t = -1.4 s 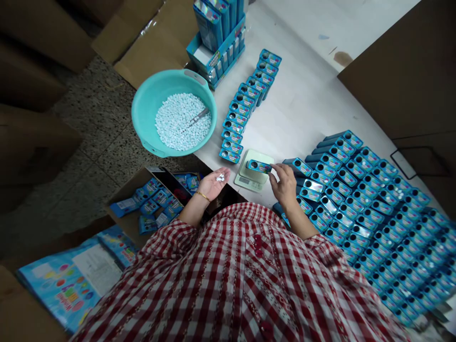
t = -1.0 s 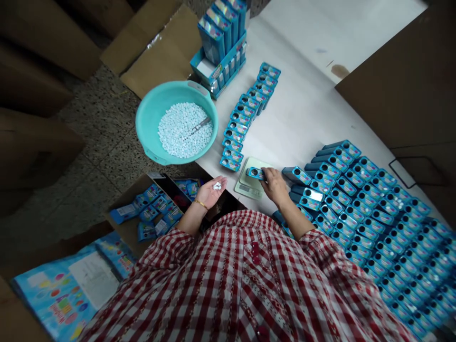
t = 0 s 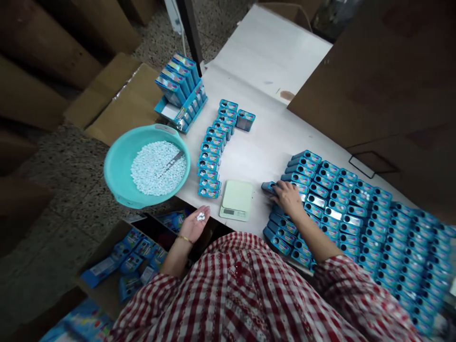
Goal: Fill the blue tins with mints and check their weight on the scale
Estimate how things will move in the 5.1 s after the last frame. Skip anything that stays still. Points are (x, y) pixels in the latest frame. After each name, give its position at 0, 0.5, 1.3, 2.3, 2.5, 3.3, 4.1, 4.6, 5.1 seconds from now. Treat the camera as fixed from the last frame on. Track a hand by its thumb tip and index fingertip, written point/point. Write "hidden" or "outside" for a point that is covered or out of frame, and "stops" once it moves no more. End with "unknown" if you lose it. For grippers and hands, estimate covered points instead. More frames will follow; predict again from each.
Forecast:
blue mint tin: (270, 188) (239, 193) (241, 195) (236, 202) (238, 205) (242, 206) (245, 205) (239, 203) (235, 205)
handful of white mints: (201, 217) (205, 218) (200, 220) hidden hidden (231, 204) (228, 203) (208, 222) (206, 240)
left hand: (201, 212)/(203, 205) (205, 214)/(207, 207) (200, 214)/(203, 207) (223, 195)/(230, 192) (225, 195)/(232, 192) (234, 193)/(239, 190) (229, 196)/(233, 194) (209, 215)/(212, 211) (210, 227)/(216, 224)
right hand: (273, 193)/(273, 188) (243, 198)/(238, 196) (262, 203)/(258, 197) (238, 219)/(225, 213) (238, 220)/(226, 215) (245, 218)/(231, 212) (256, 207)/(249, 198) (244, 207)/(246, 195) (214, 240)/(210, 237)

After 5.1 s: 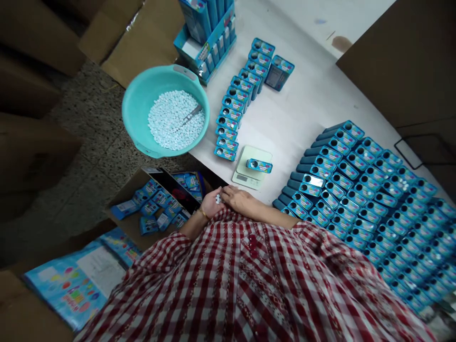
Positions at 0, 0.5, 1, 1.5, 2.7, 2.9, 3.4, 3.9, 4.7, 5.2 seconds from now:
handful of white mints: (218, 199) (222, 201) (227, 191) (226, 191) (229, 192) (227, 192) (230, 201) (234, 188) (211, 188) (211, 188)
left hand: (223, 188)/(230, 186) (228, 192)/(230, 193) (229, 184)/(236, 181) (228, 185)/(235, 181) (231, 185)/(238, 183) (230, 185)/(237, 183) (236, 191)/(242, 192) (237, 179)/(246, 176) (213, 179)/(219, 175) (213, 180)/(219, 175)
right hand: (227, 199)/(222, 197) (231, 202)/(227, 202) (254, 168)/(249, 166) (270, 171)/(264, 167) (259, 166)/(254, 163) (268, 169)/(263, 166) (236, 203)/(231, 202) (246, 187)/(241, 184) (266, 169)/(263, 166) (264, 169)/(261, 166)

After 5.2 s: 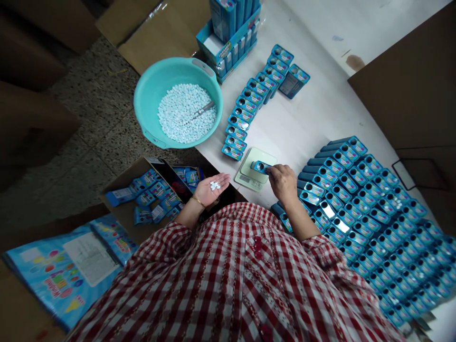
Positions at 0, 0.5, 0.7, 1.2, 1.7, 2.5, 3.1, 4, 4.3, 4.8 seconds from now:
blue mint tin: (261, 168) (264, 163) (280, 120) (288, 93) stops
blue mint tin: hidden hidden hidden (286, 211) (283, 216) (269, 166) (267, 166) (259, 169) (263, 169) (272, 173)
handful of white mints: (214, 185) (205, 174) (206, 177) (218, 177) (230, 182) (221, 185) (221, 179) hidden hidden (250, 172)
left hand: (217, 177)/(224, 173) (208, 165)/(213, 161) (208, 168)/(213, 165) (221, 171)/(226, 168) (234, 174)/(241, 173) (224, 177)/(229, 175) (222, 175)/(224, 171) (242, 162)/(249, 162) unknown
right hand: (269, 173)/(266, 170) (267, 166)/(268, 156) (282, 125)/(285, 115) (309, 150)/(305, 144) (284, 225)/(280, 222) (279, 172)/(277, 164) (292, 177)/(287, 171) (259, 182)/(249, 171) (259, 185)/(246, 175) (269, 187)/(257, 177)

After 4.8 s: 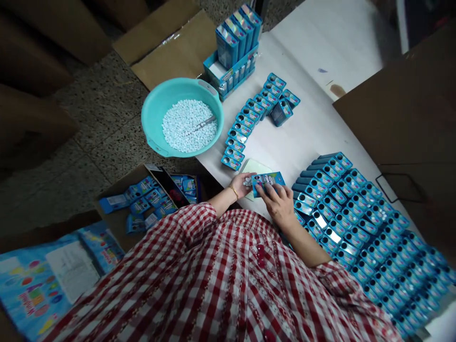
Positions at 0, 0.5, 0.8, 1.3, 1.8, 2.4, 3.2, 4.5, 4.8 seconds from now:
blue mint tin: (268, 182) (275, 182) (274, 179) (265, 184) (272, 167) (261, 174) stops
handful of white mints: (247, 181) (243, 181) (240, 181) (224, 191) (225, 192) (223, 193) (225, 194) (220, 193) (226, 191)
right hand: (265, 196)/(254, 185) (274, 193)/(266, 182) (275, 184)/(278, 177) (268, 188)/(272, 181) (274, 174)/(281, 168) (267, 185)/(270, 177) (274, 187)/(274, 187) (265, 185)/(272, 171) (263, 181)/(268, 171)

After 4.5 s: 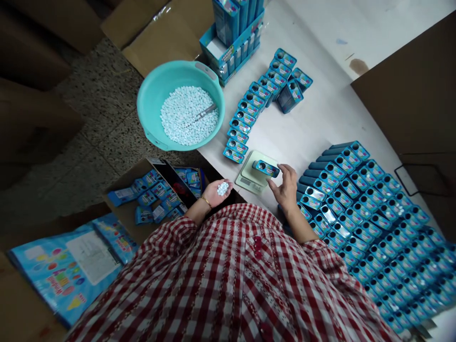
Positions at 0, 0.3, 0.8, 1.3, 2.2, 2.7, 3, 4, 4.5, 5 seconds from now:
blue mint tin: (266, 168) (266, 168) (259, 173) (265, 174) (284, 108) (287, 103) stops
blue mint tin: hidden hidden hidden hidden hidden hidden (298, 217) (261, 172) stops
handful of white mints: (222, 188) (229, 185) (239, 174) (242, 172) (227, 178) (229, 183) (234, 184) (222, 186) (220, 181) (224, 183)
left hand: (224, 181)/(227, 181) (229, 177)/(233, 179) (240, 164)/(244, 166) (245, 162)/(248, 165) (230, 169)/(231, 172) (231, 173)/(233, 175) (236, 175)/(240, 177) (224, 177)/(227, 180) (219, 173)/(223, 173) (224, 175)/(229, 175)
right hand: (269, 180)/(277, 165) (268, 175)/(274, 164) (264, 183)/(263, 168) (267, 185)/(261, 172) (289, 117)/(296, 104) (280, 128)/(280, 119) (313, 195)/(311, 190) (271, 179)/(270, 169) (277, 183)/(284, 171) (265, 184)/(268, 172)

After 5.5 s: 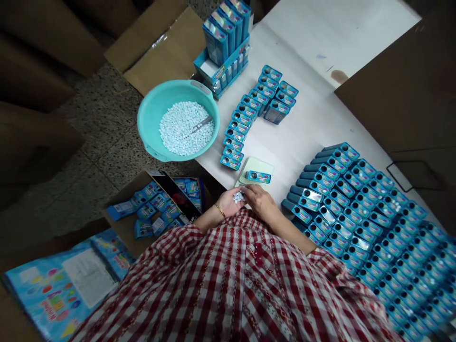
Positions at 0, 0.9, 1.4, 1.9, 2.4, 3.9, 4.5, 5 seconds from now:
blue mint tin: (258, 177) (258, 177) (258, 177) (258, 177) (258, 177) (258, 177) (258, 177) (269, 124)
handful of white mints: (238, 197) (236, 199) (241, 211) (238, 198) (227, 199) (221, 195) (219, 191) (214, 187)
left hand: (242, 187)/(246, 186) (240, 193)/(244, 189) (248, 208)/(252, 203) (242, 195)/(248, 190) (229, 194)/(235, 189) (222, 189)/(228, 184) (220, 186)/(225, 181) (215, 182)/(219, 176)
right hand: (246, 197)/(238, 189) (251, 197)/(245, 190) (250, 211)/(246, 208) (256, 188)/(254, 187) (277, 190)/(274, 189) (278, 184)/(275, 182) (268, 187)/(273, 172) (274, 131)/(274, 121)

